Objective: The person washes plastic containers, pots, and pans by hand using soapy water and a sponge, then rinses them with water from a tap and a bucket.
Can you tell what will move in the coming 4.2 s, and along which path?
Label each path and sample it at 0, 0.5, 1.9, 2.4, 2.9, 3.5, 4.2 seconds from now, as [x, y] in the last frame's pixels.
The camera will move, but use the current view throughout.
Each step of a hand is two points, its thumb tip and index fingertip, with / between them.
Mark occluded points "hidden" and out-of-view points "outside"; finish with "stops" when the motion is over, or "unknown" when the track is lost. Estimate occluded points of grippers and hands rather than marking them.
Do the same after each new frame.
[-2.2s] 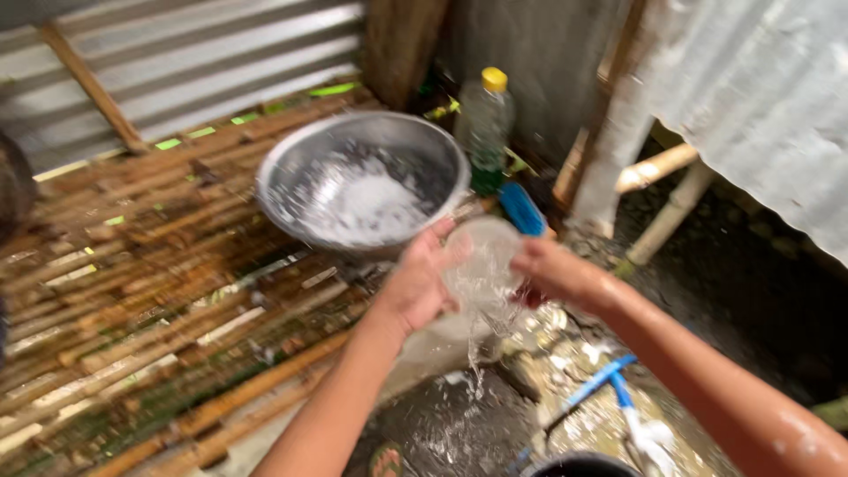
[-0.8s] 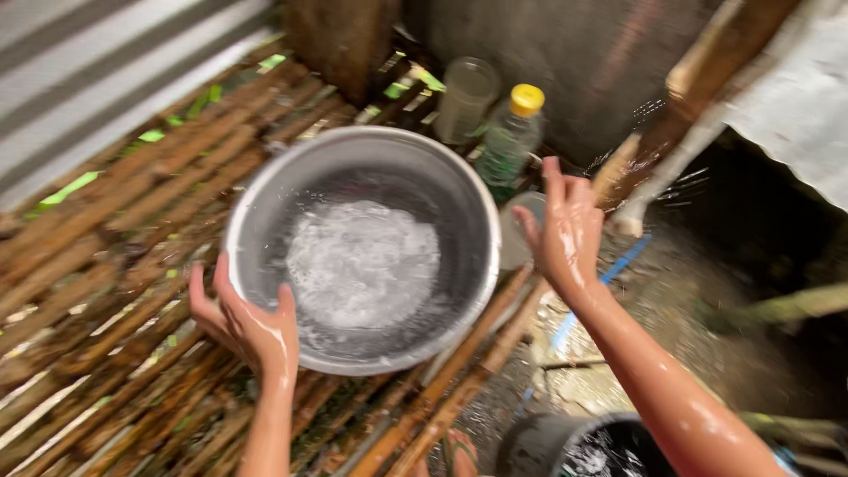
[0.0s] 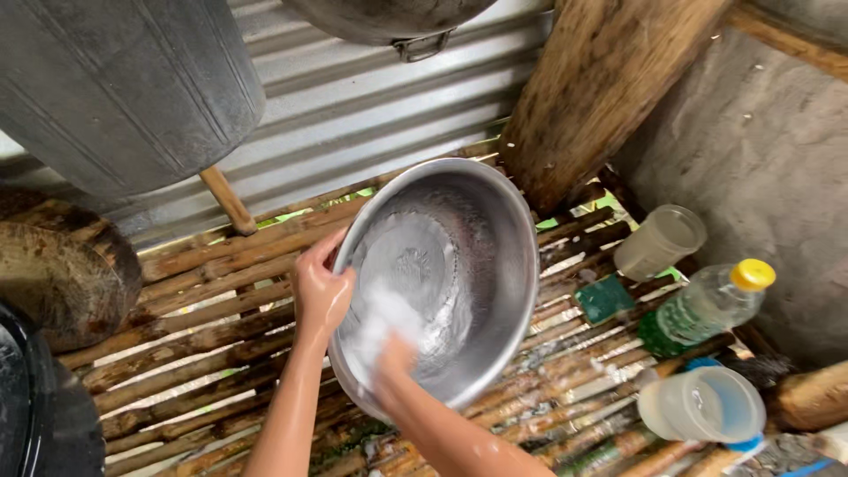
stainless steel basin: [435, 285] [354, 255] [363, 278] [427, 316] hidden hidden hidden
translucent plastic mug: [700, 405] [700, 405] [555, 241] [650, 393] outside outside outside
left hand: [351, 268]/[347, 229] [365, 278]/[405, 272] [289, 363]/[246, 326] [465, 399]/[485, 370] outside outside outside
right hand: [380, 299]/[369, 305] [593, 313]/[546, 323] [567, 273]/[597, 233] [648, 446]/[683, 413] outside outside outside

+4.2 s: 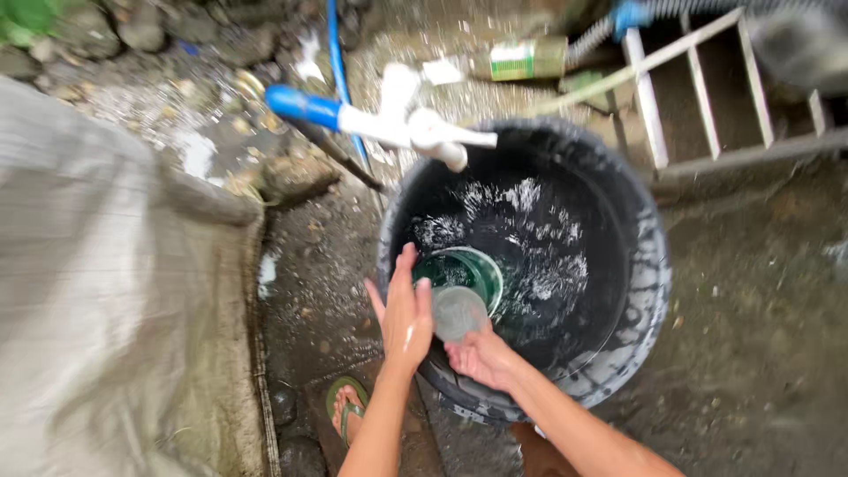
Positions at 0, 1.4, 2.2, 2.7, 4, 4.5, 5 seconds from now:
translucent plastic mug: [457, 315] outside outside outside outside outside [498, 368]
left hand: [420, 286]/[404, 256] outside outside unknown
right hand: [463, 336]/[466, 305] outside outside outside outside outside [523, 372]/[512, 330]

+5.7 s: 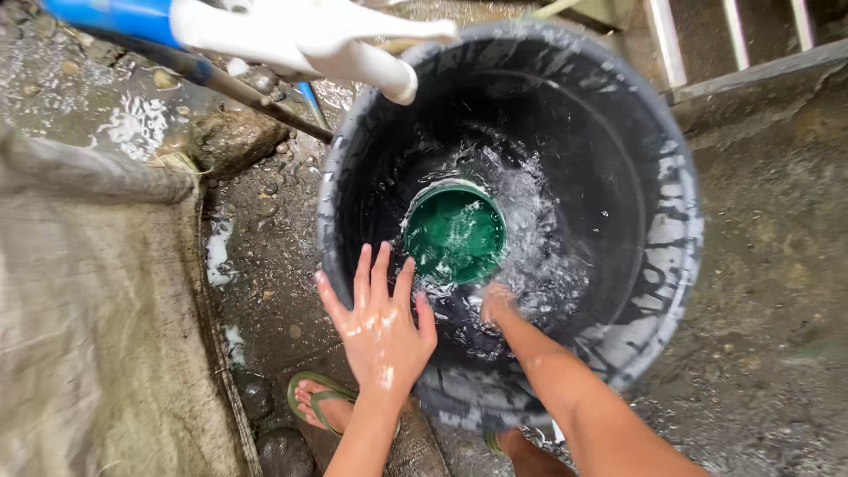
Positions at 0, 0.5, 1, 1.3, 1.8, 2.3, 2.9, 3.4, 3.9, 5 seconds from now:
translucent plastic mug: [450, 415] outside hidden hidden hidden hidden hidden hidden hidden [510, 314]
left hand: [415, 297]/[406, 265] outside unknown
right hand: [487, 292]/[476, 267] outside/[368, 426] unknown

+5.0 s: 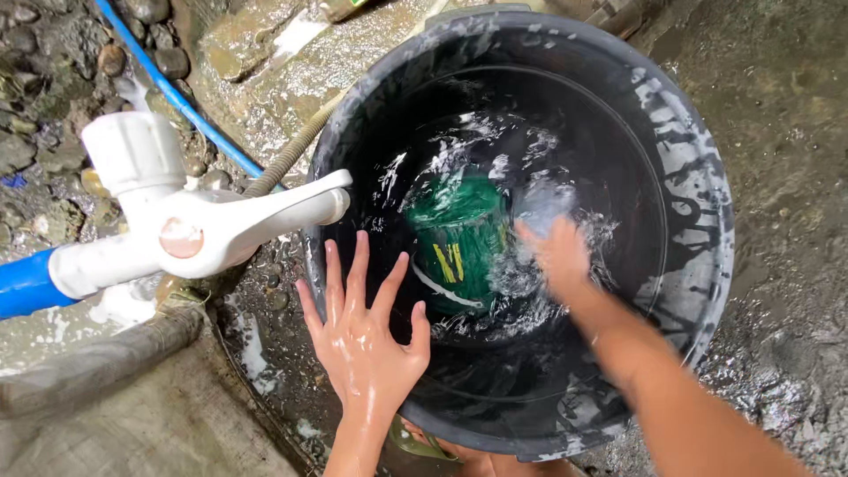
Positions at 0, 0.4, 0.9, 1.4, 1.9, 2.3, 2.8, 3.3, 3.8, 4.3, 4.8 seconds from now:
translucent plastic mug: [543, 212] [463, 356] hidden hidden hidden hidden hidden hidden hidden hidden hidden
left hand: [418, 305]/[404, 256] [370, 377]/[314, 311] unknown
right hand: [547, 250]/[516, 228] [494, 394]/[486, 316] unknown

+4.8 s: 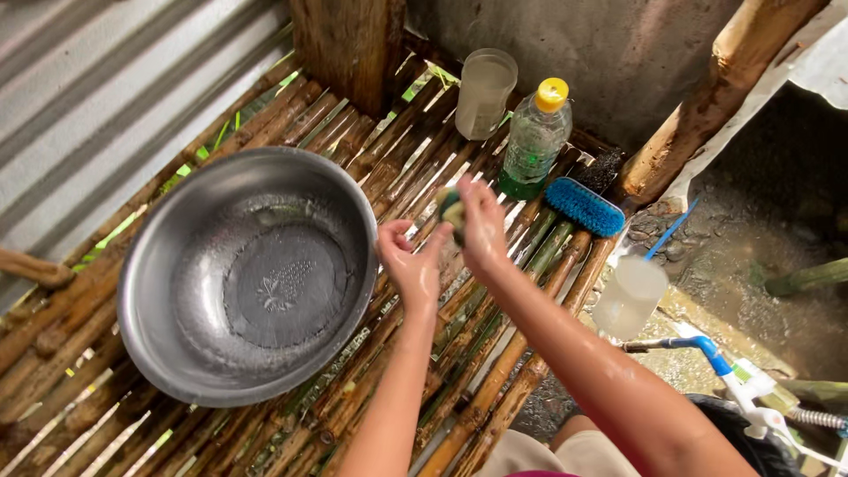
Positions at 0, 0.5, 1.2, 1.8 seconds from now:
yellow and green sponge: [450, 212] [464, 231] [573, 226] [573, 226]
left hand: [440, 230]/[420, 226] [416, 254]/[404, 245] [495, 246]/[436, 205] [545, 386]/[550, 354]
right hand: [460, 175]/[451, 192] [466, 198]/[460, 216] [524, 295]/[544, 241] [556, 412]/[561, 394]

